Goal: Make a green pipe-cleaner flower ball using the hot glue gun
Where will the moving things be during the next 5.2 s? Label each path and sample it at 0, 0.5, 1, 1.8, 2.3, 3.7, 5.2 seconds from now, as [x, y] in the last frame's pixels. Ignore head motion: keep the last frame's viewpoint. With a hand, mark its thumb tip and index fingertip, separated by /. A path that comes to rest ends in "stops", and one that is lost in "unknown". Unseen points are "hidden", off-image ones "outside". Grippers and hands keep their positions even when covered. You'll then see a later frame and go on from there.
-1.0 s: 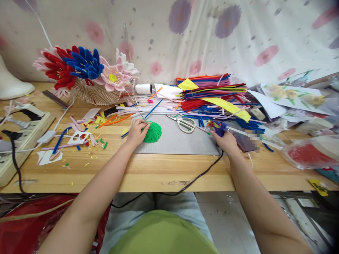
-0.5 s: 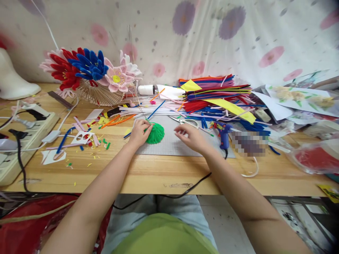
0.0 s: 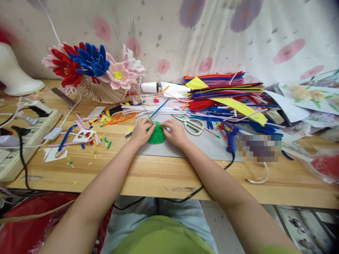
thin wire stem: [144, 109] [145, 110] [145, 111] [146, 111] [145, 111] [153, 101] [150, 104]
right hand: [164, 128]/[158, 126] [163, 130]/[157, 128] [165, 131]/[157, 129] [167, 132]/[165, 125] [167, 130]/[165, 124] [152, 121]/[152, 119] [164, 131]/[162, 127]

